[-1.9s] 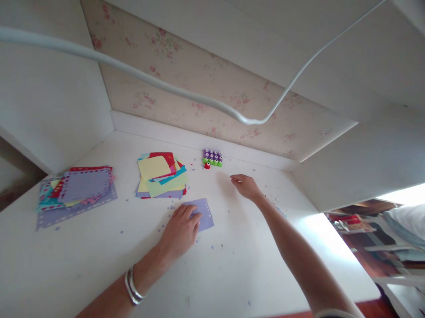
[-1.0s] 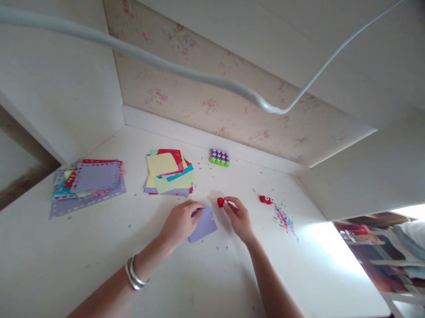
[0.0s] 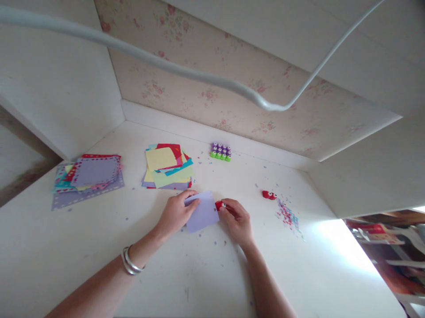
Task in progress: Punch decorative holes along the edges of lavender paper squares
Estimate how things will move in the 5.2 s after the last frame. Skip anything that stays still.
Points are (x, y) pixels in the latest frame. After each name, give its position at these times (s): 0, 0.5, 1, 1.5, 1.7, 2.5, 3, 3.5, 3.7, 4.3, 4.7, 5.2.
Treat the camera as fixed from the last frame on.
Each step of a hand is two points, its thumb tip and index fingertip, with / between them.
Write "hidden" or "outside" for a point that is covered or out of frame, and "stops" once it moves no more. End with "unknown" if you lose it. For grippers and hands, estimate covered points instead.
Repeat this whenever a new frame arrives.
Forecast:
red craft punch: (220, 206) (219, 206) (217, 208) (216, 209) (214, 211) (216, 210) (213, 211) (211, 215) stops
left hand: (198, 199)/(199, 195) (199, 200)/(199, 195) (196, 198)/(197, 193) (198, 200)/(198, 194) (197, 199)/(198, 194) (194, 196)/(194, 190) (195, 196)/(195, 190) (198, 201)/(199, 194) (200, 204)/(200, 191) (203, 223)/(205, 209) stops
right hand: (223, 208)/(221, 203) (221, 209)/(219, 203) (220, 211)/(217, 206) (219, 213)/(215, 208) (217, 216)/(213, 210) (219, 213)/(217, 208) (217, 216)/(214, 210) (214, 219)/(210, 214) (216, 216)/(212, 211) (213, 212)/(210, 216) stops

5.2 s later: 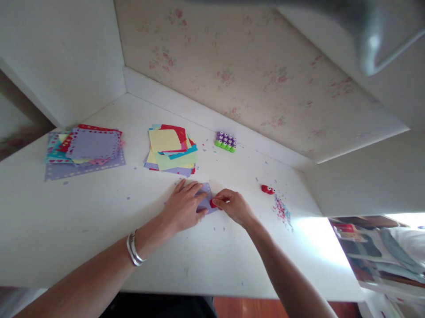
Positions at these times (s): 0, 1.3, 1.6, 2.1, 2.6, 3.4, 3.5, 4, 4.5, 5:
lavender paper square: (206, 197) (204, 198) (203, 199) (207, 208) (204, 221) stops
red craft punch: (214, 203) (216, 204) (222, 199) (224, 196) (219, 204) (216, 202) (217, 202) (215, 200) stops
left hand: (207, 208)/(209, 196) (209, 209)/(210, 192) (208, 195)/(201, 173) (209, 201)/(208, 187) (212, 204)/(213, 197) (209, 200)/(212, 195) (209, 201)/(212, 195) (210, 202)/(211, 192) (209, 199)/(210, 191) (213, 208)/(212, 194)
right hand: (215, 200)/(215, 203) (216, 210)/(211, 204) (222, 203)/(217, 198) (224, 200)/(221, 191) (220, 207)/(214, 205) (218, 207)/(213, 203) (218, 207)/(213, 201) (217, 205)/(211, 198) (219, 203)/(217, 193) (217, 204)/(217, 193)

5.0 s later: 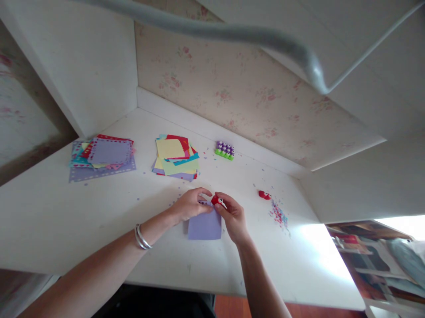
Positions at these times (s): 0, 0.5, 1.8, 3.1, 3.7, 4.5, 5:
lavender paper square: (205, 222) (205, 224) (208, 195) (207, 188) (210, 190) stops
red craft punch: (217, 201) (213, 202) (228, 202) (231, 205) (230, 205) (220, 206) (239, 196)
left hand: (214, 209)/(213, 197) (215, 210)/(214, 196) (204, 179)/(207, 179) (206, 197)/(205, 192) (212, 200)/(213, 196) (215, 203)/(215, 207) (215, 202)/(214, 205)
right hand: (218, 205)/(218, 195) (212, 207)/(214, 199) (228, 205)/(229, 199) (238, 199)/(231, 198) (238, 199)/(228, 201) (228, 202)/(222, 200) (244, 197)/(242, 194)

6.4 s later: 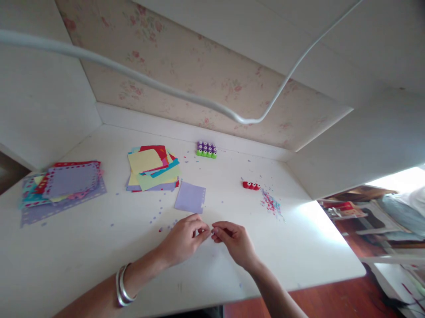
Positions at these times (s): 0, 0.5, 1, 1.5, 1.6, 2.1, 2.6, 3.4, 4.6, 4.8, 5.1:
lavender paper square: (191, 198) (191, 198) (191, 198) (188, 202) (187, 195) (187, 188) (189, 191) (188, 190) (188, 191) (190, 194) (188, 196)
green craft punch: (214, 155) (214, 155) (214, 155) (214, 158) (215, 163) (208, 197) (207, 197) (206, 198) (203, 200) (201, 204) (202, 204)
left hand: (209, 230)/(210, 236) (184, 201)/(184, 198) (184, 206)/(184, 194) (181, 203)/(183, 203) (182, 199)/(183, 201) (188, 198)/(185, 201) (189, 200)/(185, 200) (188, 200)/(185, 200) (188, 200)/(185, 201) (189, 203)/(186, 203) (190, 205)/(184, 192)
right hand: (215, 227)/(211, 228) (280, 198)/(275, 195) (249, 175)/(243, 168) (216, 158)/(212, 156) (216, 160)/(213, 161) (212, 198)/(210, 193) (212, 199)/(209, 194) (210, 199)/(208, 194) (208, 202)/(205, 197) (205, 204)/(201, 201) (207, 200)/(203, 198)

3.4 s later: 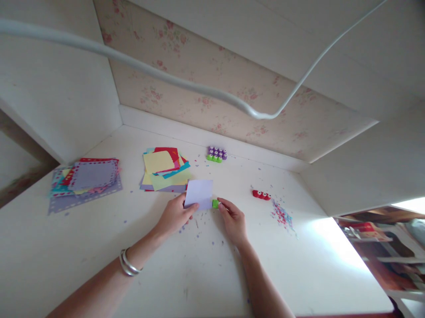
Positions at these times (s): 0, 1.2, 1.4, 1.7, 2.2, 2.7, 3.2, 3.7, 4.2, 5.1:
lavender paper square: (199, 194) (198, 195) (200, 198) (198, 200) (195, 203) (193, 203) (195, 203) (198, 201) stops
green craft punch: (216, 203) (213, 206) (210, 209) (209, 210) (207, 211) (206, 211) (207, 211) (210, 211) (211, 212) (231, 214)
left hand: (198, 204)/(195, 204) (198, 204)/(195, 204) (199, 207)/(195, 207) (200, 210)/(194, 195) (198, 217)/(200, 210) (200, 217)/(199, 212) (199, 218)/(200, 211) (198, 217)/(201, 210) (198, 218)/(201, 210) (199, 213)/(201, 211)
right hand: (220, 205)/(218, 200) (218, 208)/(215, 203) (215, 210)/(211, 207) (216, 206)/(212, 204) (214, 207)/(211, 206) (212, 208)/(210, 208) (210, 210)/(207, 208) (210, 211)/(208, 209) (211, 210)/(208, 207) (237, 215)/(232, 214)

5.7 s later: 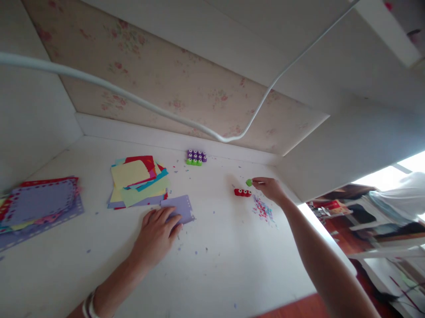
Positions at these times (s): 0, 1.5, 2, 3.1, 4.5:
lavender paper square: (179, 209) (179, 209) (176, 222) (173, 207) (173, 208)
green craft punch: (199, 163) (203, 171) (206, 208) (195, 215) (193, 215)
left hand: (178, 223)/(182, 219) (173, 221)/(177, 213) (172, 227)/(169, 210) (179, 217)/(177, 204) (179, 219)/(177, 205)
right hand: (255, 183)/(253, 181) (202, 171)/(199, 170) (209, 202)/(207, 200) (196, 219)/(197, 214) (195, 219)/(195, 214)

